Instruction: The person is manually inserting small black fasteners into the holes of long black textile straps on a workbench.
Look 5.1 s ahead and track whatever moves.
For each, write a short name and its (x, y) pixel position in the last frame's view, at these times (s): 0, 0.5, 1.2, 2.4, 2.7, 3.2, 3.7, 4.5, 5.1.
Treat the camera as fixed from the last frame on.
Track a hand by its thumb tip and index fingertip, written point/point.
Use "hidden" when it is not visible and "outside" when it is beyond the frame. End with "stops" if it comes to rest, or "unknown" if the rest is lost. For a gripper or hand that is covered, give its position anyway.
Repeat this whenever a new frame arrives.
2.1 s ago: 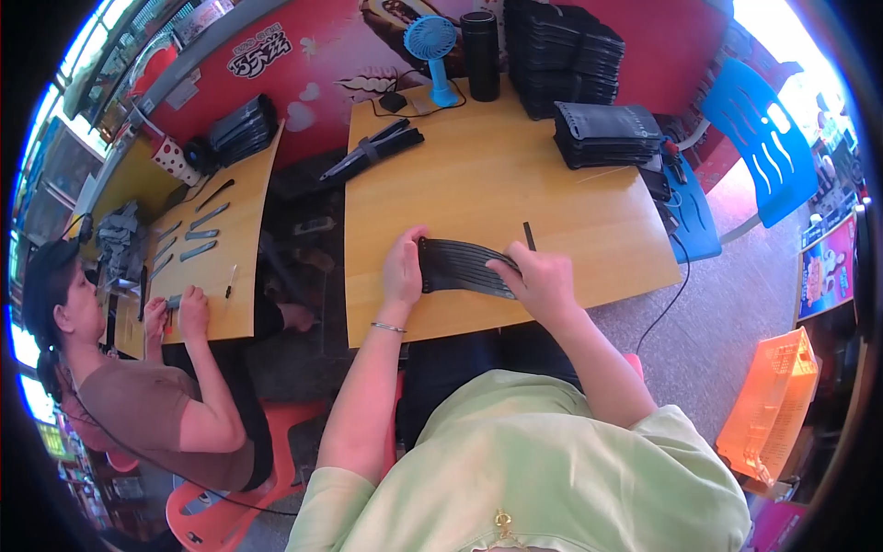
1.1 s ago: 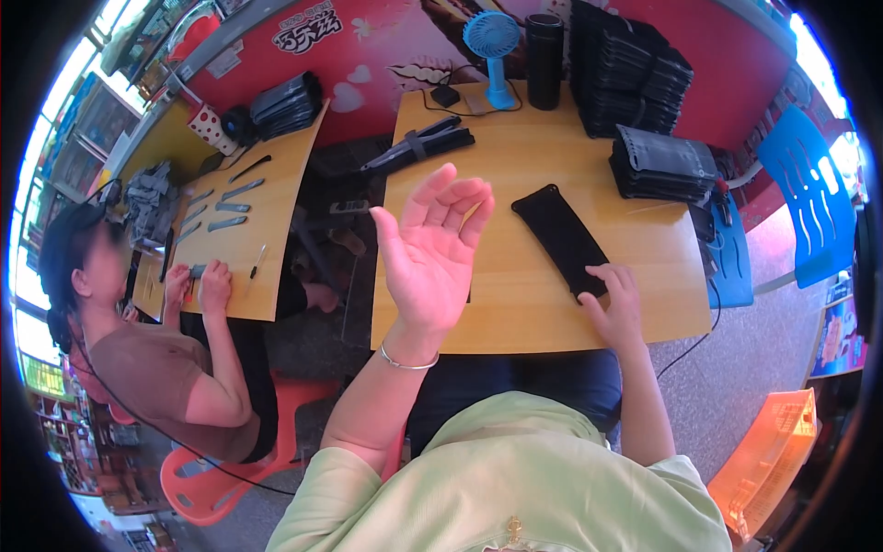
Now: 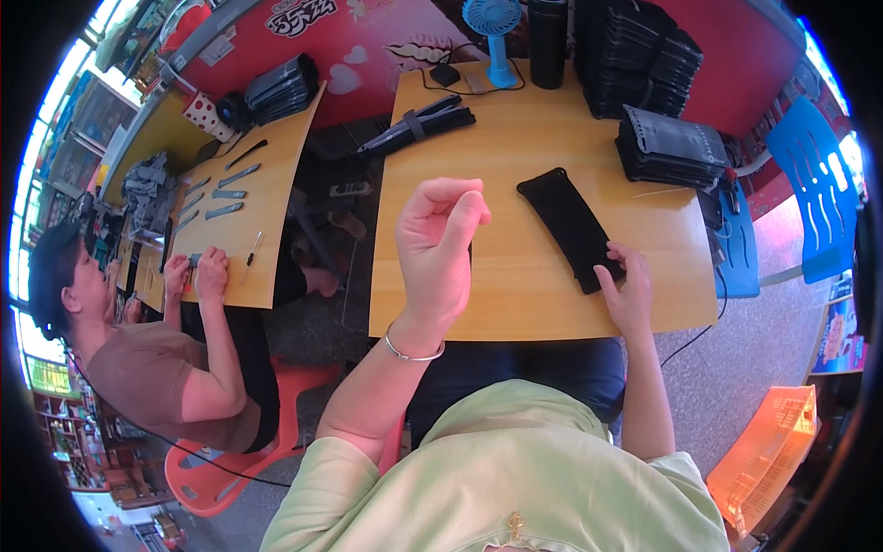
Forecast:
sheet of joined black straps: (570, 229) (567, 220) (571, 225) (573, 229) (570, 222) (560, 205) (536, 208) (660, 130) (672, 132)
left hand: (478, 196)/(478, 183) (531, 486)/(468, 379) (523, 495)/(468, 403) (307, 509)/(214, 313) (287, 452)/(189, 235) (213, 126)/(181, 61) (507, 199)/(503, 167) (629, 107)/(621, 77) (643, 133)/(630, 90)
right hand: (607, 264)/(618, 242) (601, 259)/(612, 239) (606, 262)/(615, 243) (605, 262)/(619, 246) (601, 256)/(622, 234) (601, 218)/(612, 208) (587, 220)/(588, 207) (717, 129)/(725, 119) (723, 143)/(723, 127)

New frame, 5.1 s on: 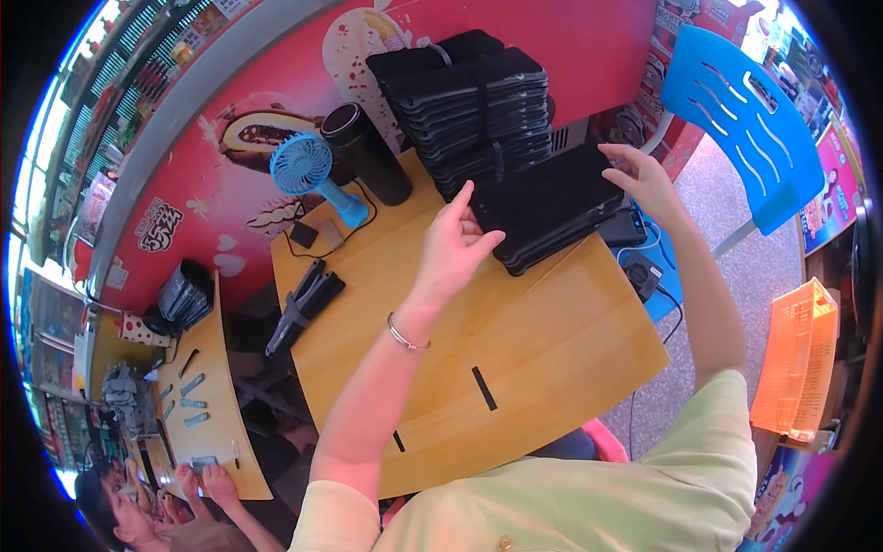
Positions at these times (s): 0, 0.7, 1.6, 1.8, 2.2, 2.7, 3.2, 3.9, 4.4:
tied bundle of black straps: (304, 306) (304, 306) (304, 306) (304, 306) (304, 306) (304, 306) (316, 300) (334, 348) (339, 341)
left hand: (504, 235)/(475, 183) (506, 233)/(478, 183) (504, 229)/(484, 187) (519, 236)/(490, 192) (527, 244)/(495, 197) (427, 266)/(405, 237) (317, 305)/(283, 295) (340, 366)/(317, 335) (356, 336)/(332, 310)
right hand: (611, 171)/(605, 146) (608, 171)/(608, 147) (605, 175)/(604, 154) (606, 177)/(604, 153) (601, 192)/(598, 158) (634, 181)/(628, 150) (540, 338)/(530, 330) (383, 332)/(379, 309) (376, 334)/(382, 305)

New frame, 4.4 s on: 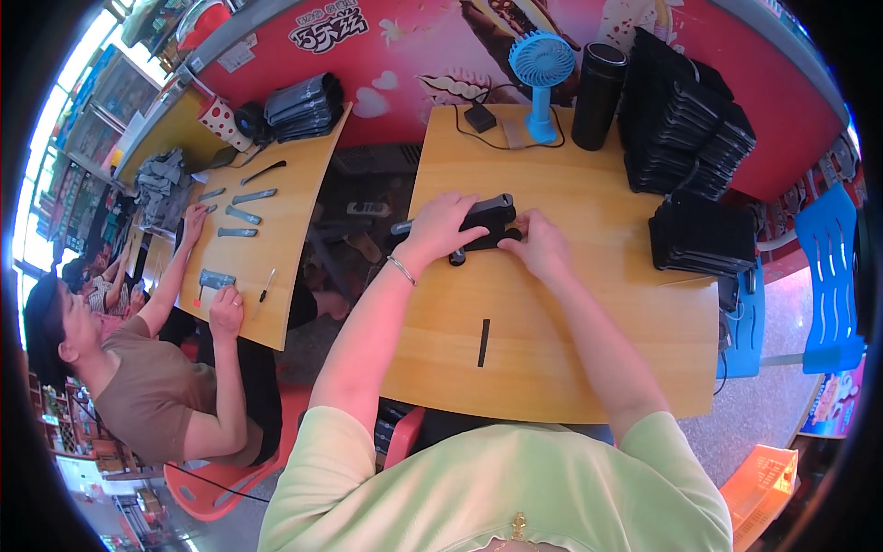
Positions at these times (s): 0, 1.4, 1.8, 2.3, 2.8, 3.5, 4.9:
tied bundle of black straps: (466, 226) (436, 228) (409, 194) (462, 183) stops
layered stack of black straps: hidden (473, 262) (463, 318) (539, 295) (524, 292) (461, 309) (443, 292)
thin wooden pick: hidden (682, 281) (682, 281) (682, 281) (682, 281) hidden (580, 325)
left hand: (489, 231)/(478, 195) (470, 200)/(449, 186) (437, 184)/(412, 178) (492, 185)/(480, 163) (493, 262)/(504, 246) (470, 310)/(490, 303) (480, 320)/(465, 275)
right hand: (507, 240)/(526, 219) (496, 271)/(497, 258) (515, 318)/(514, 310) (608, 300)/(609, 286) (603, 295)/(598, 289) (682, 295)/(682, 279) (595, 330)/(590, 319)

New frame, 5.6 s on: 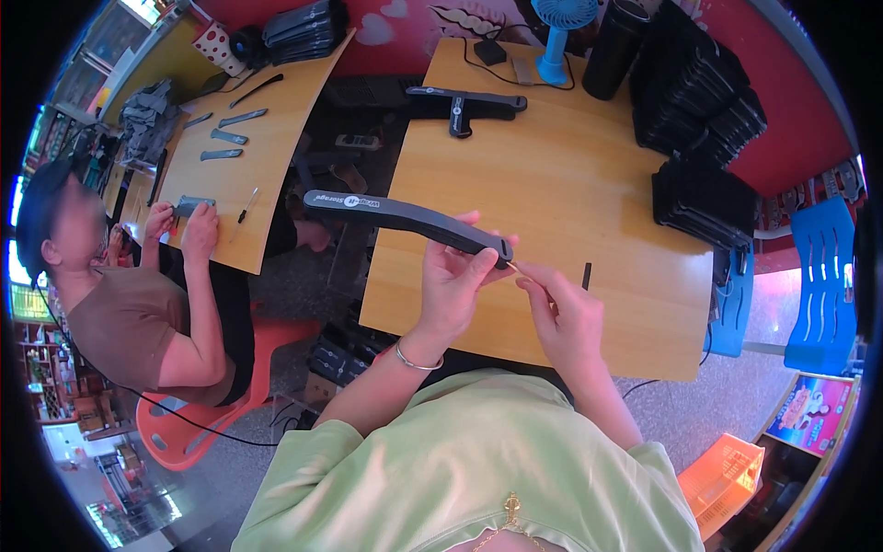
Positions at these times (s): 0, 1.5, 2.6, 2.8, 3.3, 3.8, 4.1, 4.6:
layered stack of black straps: (413, 217) (426, 217) (489, 181) (494, 190) (516, 206) (524, 223) (541, 238) (485, 286)
single black strap with logo: hidden hidden hidden hidden (544, 265) (525, 271) (557, 241) (645, 190)
thin wooden pick: (516, 269) (523, 252) (539, 269) (548, 281) hidden hidden hidden hidden
left hand: (494, 248)/(478, 208) (506, 249)/(490, 209) (530, 264)/(538, 229) (533, 264)/(542, 235) (538, 299)/(550, 266) (519, 266)/(533, 267) (515, 253)/(536, 278) (442, 297)/(455, 320)
right hand: (534, 281)/(531, 263) (531, 260)/(532, 247) (556, 275)/(552, 250) (554, 281)/(557, 251) (569, 250)/(568, 248) (537, 283)/(537, 258) (549, 249)/(551, 232) (720, 166)/(715, 178)

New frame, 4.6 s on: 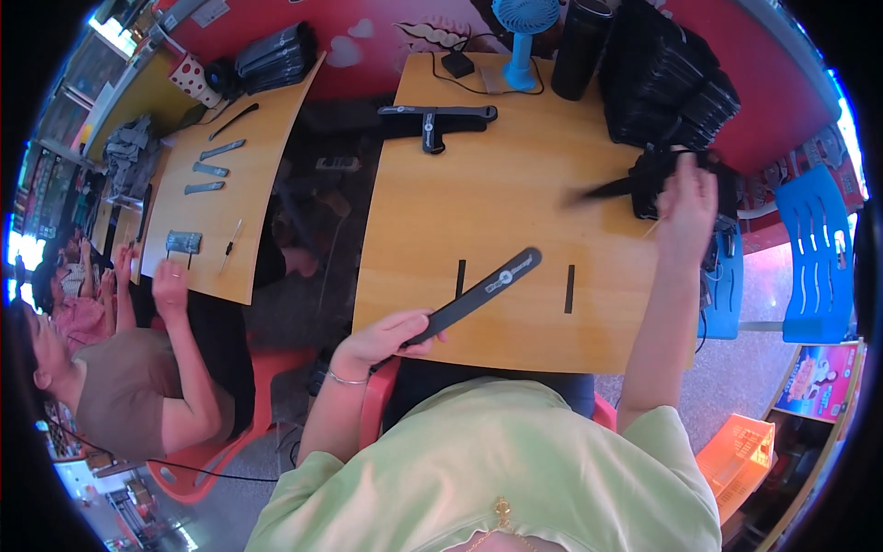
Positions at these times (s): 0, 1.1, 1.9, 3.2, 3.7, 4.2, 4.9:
layered stack of black straps: (469, 299) (450, 222) (426, 246) (422, 307) (417, 285) (426, 218) (445, 207)
single black strap with logo: (618, 188) (612, 200) stops
thin wooden pick: hidden hidden (527, 281) (516, 278) (515, 261) (513, 263) (510, 274)
left hand: (427, 314)/(442, 335) (482, 268)/(494, 249) (507, 268)/(498, 245) (508, 276)/(487, 251) (504, 266)/(485, 241) (492, 256)/(481, 228) (502, 276)/(495, 237)
right hand: (691, 154)/(688, 167) (614, 242)/(623, 223) (541, 287)/(539, 275) (531, 280)/(524, 281) (529, 264)/(524, 268) (519, 264)/(518, 250) (522, 265)/(519, 260)

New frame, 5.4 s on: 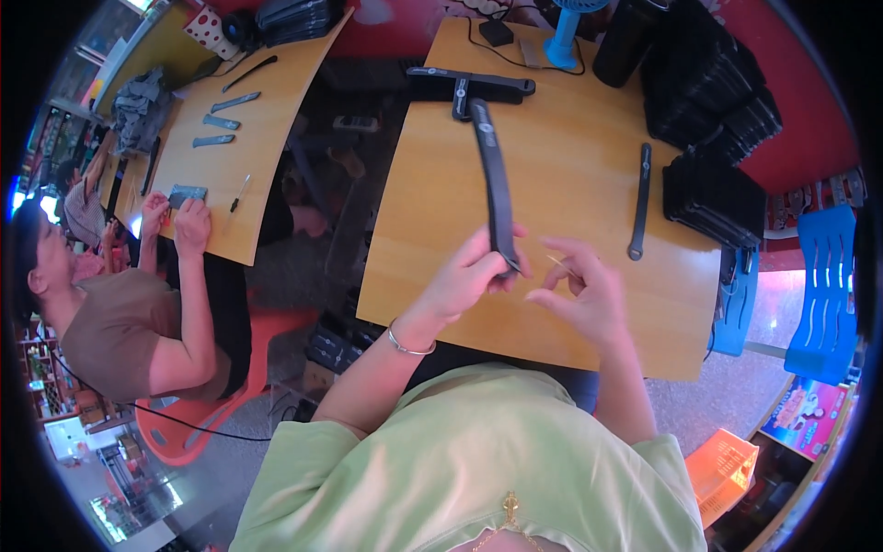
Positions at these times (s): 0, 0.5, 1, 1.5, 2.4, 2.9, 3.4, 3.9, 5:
layered stack of black straps: (495, 184) (532, 185) (552, 228) (538, 217) (472, 277) (430, 290) (461, 200) (470, 208) (461, 205)
single black strap with logo: (642, 201) (642, 201) (642, 201) (642, 201) (642, 201) (642, 201) (642, 201) (649, 188) (651, 178)
single black strap with logo: hidden hidden (564, 236) (544, 265) (580, 213) (619, 174) (603, 169) (605, 175) (627, 181)
thin wooden pick: (557, 261) (566, 256) hidden hidden (651, 170) (737, 182) hidden hidden hidden
left hand: (503, 252)/(523, 227) (534, 262)/(551, 247) (532, 285)/(552, 273) (534, 258)/(547, 246) (436, 319)/(454, 312) (387, 331)/(406, 325) (444, 234)/(480, 232) (453, 239)/(486, 238) (470, 237)/(494, 215)
right hand: (545, 281)/(550, 240) (544, 264)/(543, 246) (567, 227)/(565, 226) (532, 273)/(533, 246) (620, 169)/(615, 168) (708, 161)/(702, 154) (607, 214)/(612, 203) (644, 215)/(646, 209) (629, 214)/(636, 196)

